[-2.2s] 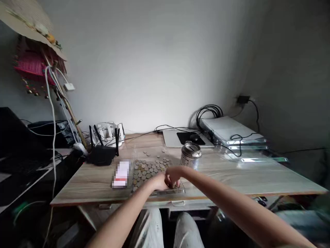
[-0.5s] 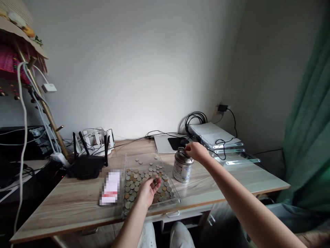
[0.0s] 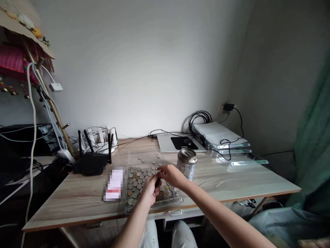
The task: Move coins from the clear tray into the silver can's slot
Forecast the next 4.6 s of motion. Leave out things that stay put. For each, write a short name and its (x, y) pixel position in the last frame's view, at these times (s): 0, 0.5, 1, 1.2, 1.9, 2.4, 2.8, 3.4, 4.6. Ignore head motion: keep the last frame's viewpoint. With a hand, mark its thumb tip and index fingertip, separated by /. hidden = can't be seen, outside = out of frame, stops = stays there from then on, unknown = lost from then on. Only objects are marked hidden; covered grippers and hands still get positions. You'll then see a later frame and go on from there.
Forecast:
small coin: (158, 174) (189, 149) hidden hidden hidden hidden hidden hidden hidden
small coin: hidden hidden hidden (159, 175) (186, 151) hidden hidden hidden hidden
small coin: hidden hidden hidden hidden hidden (161, 175) (189, 150) hidden hidden
left hand: (159, 175)/(160, 178) (161, 181)/(161, 176) (162, 176)/(166, 181) (164, 178)/(165, 181) (163, 180)/(162, 180) (160, 175)/(161, 178) (160, 181)/(160, 175) (162, 177)/(161, 177) (154, 173)/(157, 174)
right hand: (161, 173)/(158, 170) (190, 149)/(189, 149) (170, 163)/(166, 163) (161, 176)/(157, 176) (188, 150)/(187, 150) (164, 173)/(160, 173) (192, 152)/(190, 152) (162, 174)/(160, 172) (161, 185)/(162, 184)

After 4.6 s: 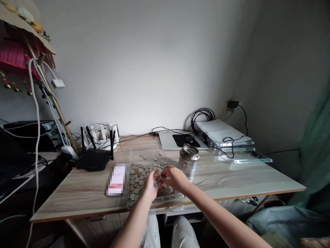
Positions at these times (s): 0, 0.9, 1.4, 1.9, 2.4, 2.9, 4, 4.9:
small coin: (161, 176) (187, 146) hidden hidden hidden hidden hidden hidden
small coin: hidden hidden (158, 178) (187, 147) (186, 145) hidden hidden hidden
left hand: (156, 169)/(159, 170) (155, 170)/(159, 170) (151, 168)/(156, 169) (153, 169)/(158, 169) (151, 169)/(158, 169) (147, 166)/(156, 164) (148, 168)/(146, 164) (151, 184)/(153, 184)
right hand: (163, 181)/(164, 180) (189, 147)/(188, 147) (161, 179)/(160, 179) (190, 148)/(189, 148) (188, 147)/(187, 147) (159, 184)/(157, 185) (151, 171)/(151, 168) (162, 195)/(156, 192)

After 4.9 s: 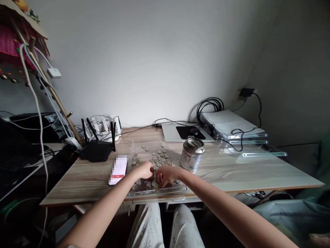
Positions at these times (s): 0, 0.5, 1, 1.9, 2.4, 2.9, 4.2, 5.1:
left hand: (152, 176)/(154, 176) (153, 181)/(156, 182) (154, 184)/(154, 186) (148, 162)/(148, 164) (149, 164)/(150, 163) (149, 165)/(150, 163) (142, 164)/(142, 162) (155, 166)/(156, 163)
right hand: (163, 187)/(158, 184) (172, 186)/(167, 186) (178, 186)/(175, 188) (176, 185)/(168, 173) (180, 186)/(174, 181) unknown

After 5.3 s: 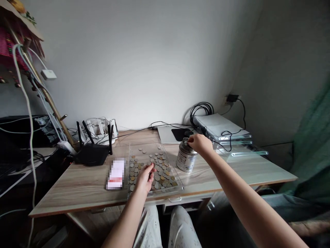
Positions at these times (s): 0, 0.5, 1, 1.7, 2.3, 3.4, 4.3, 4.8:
small coin: hidden (152, 164) (190, 142) hidden hidden hidden hidden hidden
small coin: hidden hidden hidden (153, 171) (189, 141) hidden hidden hidden
left hand: (153, 164)/(152, 167) (151, 163)/(154, 169) (149, 170)/(150, 165) unknown
right hand: (190, 142)/(189, 142) (155, 163)/(151, 162) (192, 143)/(191, 142) (156, 172)/(153, 171) (191, 143)/(192, 143) (190, 142)/(191, 142) (164, 160)/(162, 161) (186, 143)/(185, 142)

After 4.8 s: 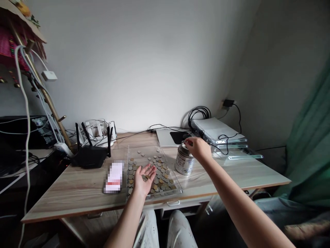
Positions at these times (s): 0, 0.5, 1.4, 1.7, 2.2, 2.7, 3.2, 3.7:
small coin: hidden hidden (146, 176) (165, 151) (184, 142) hidden hidden hidden
small coin: hidden hidden hidden hidden hidden hidden (151, 149) (188, 143)
left hand: (142, 167)/(149, 164) (143, 166)/(150, 164) (142, 165)/(149, 162) (146, 165)/(155, 163) (151, 167)/(156, 167) (141, 153)/(142, 153) (139, 153)/(139, 155) (140, 156)/(139, 155)
right hand: (185, 146)/(184, 145) (153, 175)/(151, 176) (147, 179)/(147, 177) (170, 153)/(168, 154) (185, 144)/(184, 144) (146, 154)/(145, 151) (156, 148)/(154, 148) (189, 144)/(188, 144)

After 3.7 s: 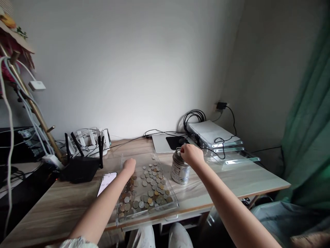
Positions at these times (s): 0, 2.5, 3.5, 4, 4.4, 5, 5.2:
small coin: hidden hidden (159, 165) (177, 151) hidden hidden hidden
small coin: hidden hidden hidden hidden (153, 182) (183, 152) (178, 152)
left hand: (134, 165)/(133, 165) (148, 212)/(149, 205) (148, 183)/(149, 184) (153, 183)/(151, 185) (151, 183)/(153, 184) (155, 189)/(153, 181) (155, 188)/(154, 181)
right hand: (183, 152)/(181, 152) (160, 209)/(155, 210) (163, 165)/(161, 165) (177, 156)/(175, 155) (155, 180)/(155, 180) (185, 154)/(184, 154) (177, 157)/(176, 156)

